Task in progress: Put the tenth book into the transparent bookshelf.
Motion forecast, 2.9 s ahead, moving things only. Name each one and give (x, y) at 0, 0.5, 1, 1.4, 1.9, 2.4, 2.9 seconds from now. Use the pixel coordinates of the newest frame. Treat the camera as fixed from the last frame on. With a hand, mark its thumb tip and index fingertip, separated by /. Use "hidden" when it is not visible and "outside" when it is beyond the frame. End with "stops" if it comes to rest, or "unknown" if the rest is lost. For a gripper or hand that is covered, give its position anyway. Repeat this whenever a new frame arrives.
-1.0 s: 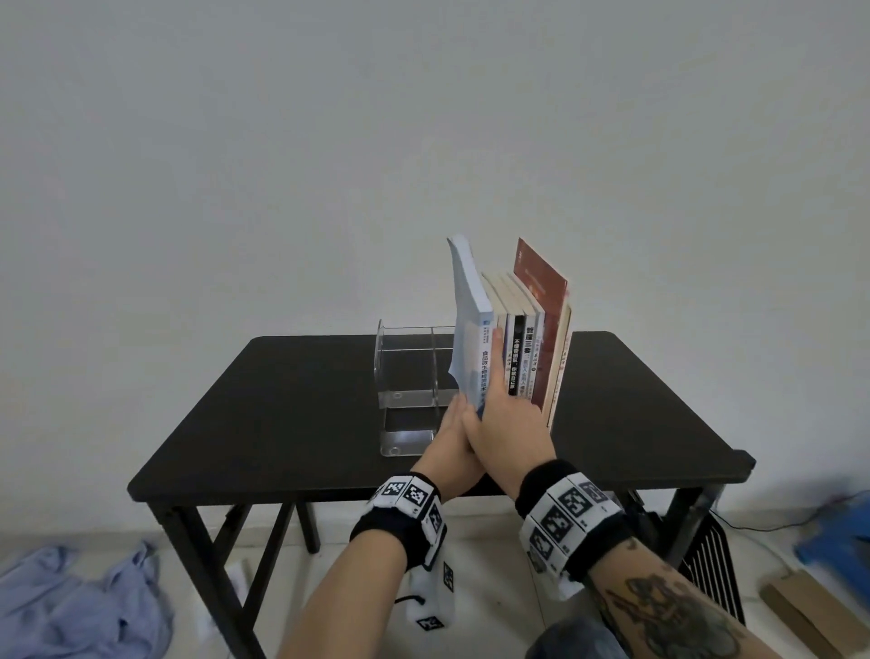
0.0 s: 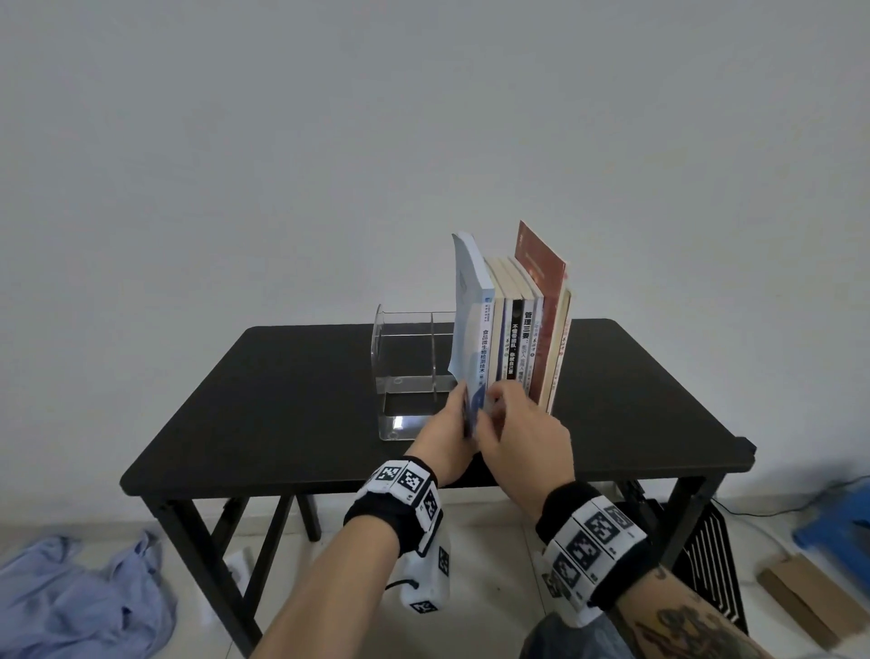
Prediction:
light blue book: (474, 330) (473, 335) (470, 335) (470, 336) (461, 340) (397, 324) (322, 306)
transparent acrylic bookshelf: (431, 374) (431, 374) (431, 374) (431, 374) (421, 367) (364, 348) (296, 325)
row of upright books: (529, 333) (529, 333) (524, 336) (525, 339) (512, 338) (437, 320) (363, 304)
left hand: (473, 430)/(472, 392) (480, 439)/(470, 385) (473, 438)/(459, 380) (481, 421)/(458, 385) (435, 386)/(374, 356) (361, 363)/(317, 341) (300, 338)/(263, 324)
right hand: (478, 407)/(487, 393) (481, 414)/(557, 344) (518, 400)/(542, 373) (505, 405)/(539, 370) (491, 396)/(526, 373) (429, 381)/(458, 349) (370, 356)/(396, 327)

